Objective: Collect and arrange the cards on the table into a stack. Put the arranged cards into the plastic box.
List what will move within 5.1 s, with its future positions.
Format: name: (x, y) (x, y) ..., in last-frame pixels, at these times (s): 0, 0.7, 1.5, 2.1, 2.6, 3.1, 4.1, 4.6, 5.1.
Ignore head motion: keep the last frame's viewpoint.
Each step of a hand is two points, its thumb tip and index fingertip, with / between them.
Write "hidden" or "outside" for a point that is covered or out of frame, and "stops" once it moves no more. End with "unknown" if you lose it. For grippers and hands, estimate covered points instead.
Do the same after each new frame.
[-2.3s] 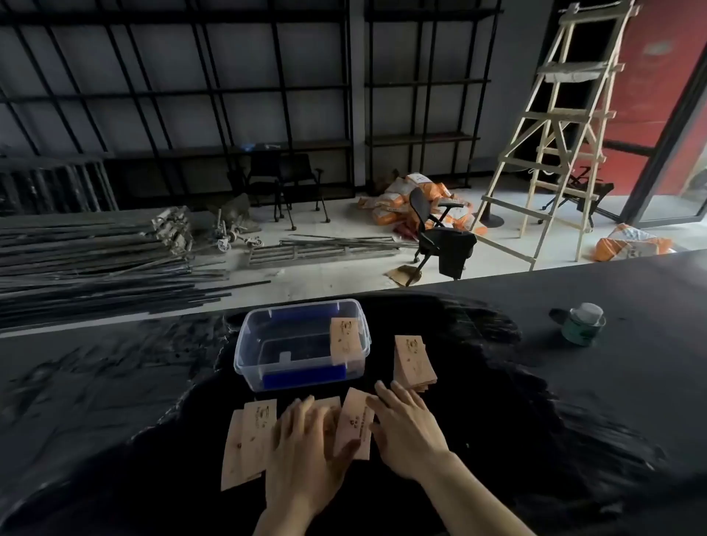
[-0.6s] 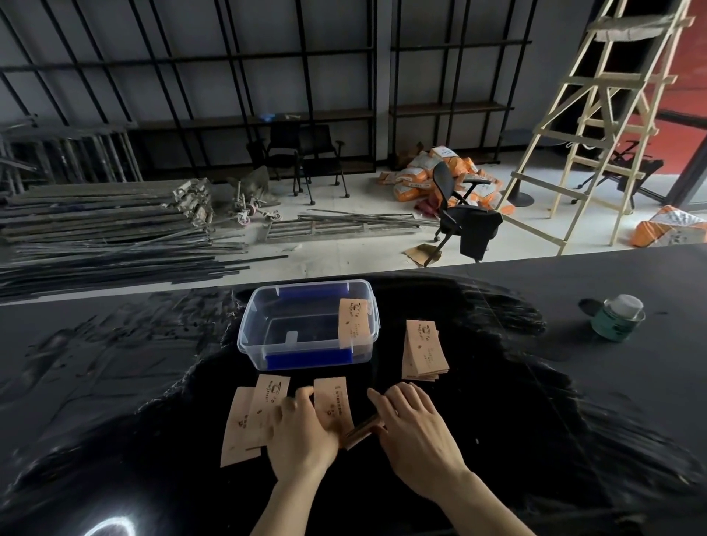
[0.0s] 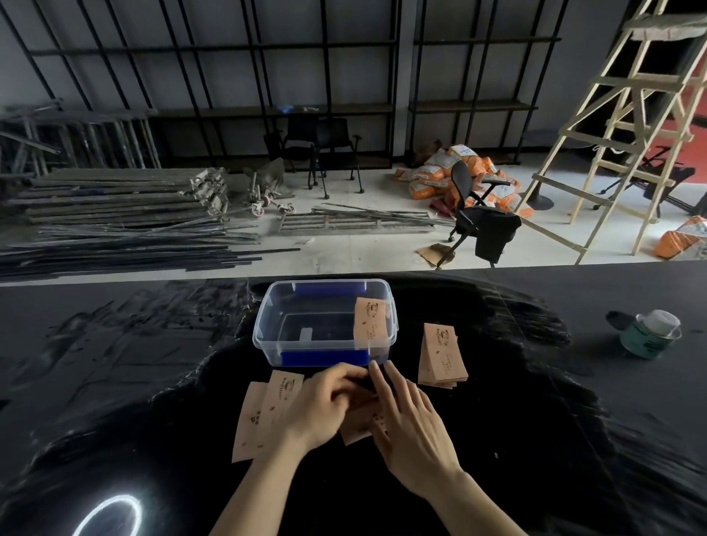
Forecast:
stack of brown cards: (360, 418) (334, 410) (320, 410) (325, 399) (424, 340) (438, 335) hidden hidden (342, 387)
small pile of brown cards: (263, 413) (305, 395) (285, 404) hidden hidden hidden hidden hidden hidden
left hand: (347, 391)/(367, 374) (295, 397)/(302, 372) (274, 405)/(278, 378) (327, 409)/(333, 375) (419, 360)/(407, 344) (436, 345)/(415, 332) unknown
right hand: (367, 423)/(376, 362) (347, 419)/(355, 379) (329, 417)/(333, 384) (325, 412)/(332, 361) (428, 357)/(437, 343) (447, 341)/(455, 342) unknown

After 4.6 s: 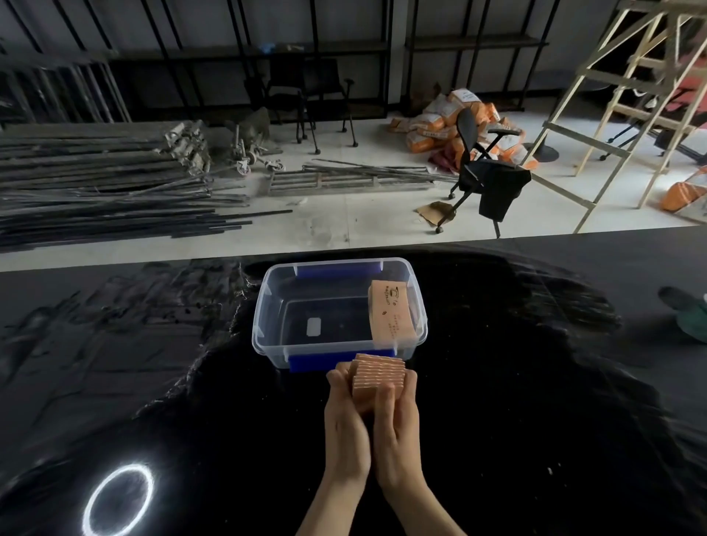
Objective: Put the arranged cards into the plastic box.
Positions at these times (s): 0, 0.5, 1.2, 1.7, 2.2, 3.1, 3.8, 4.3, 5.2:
stack of brown cards: hidden (370, 408) (354, 414) (355, 410) (365, 379) (353, 336) (309, 312) (329, 303) (357, 339)
clear plastic box with blue latches: (339, 313) (339, 313) (339, 313) (339, 313) (339, 313) (339, 313) (344, 312) (349, 330) (341, 336)

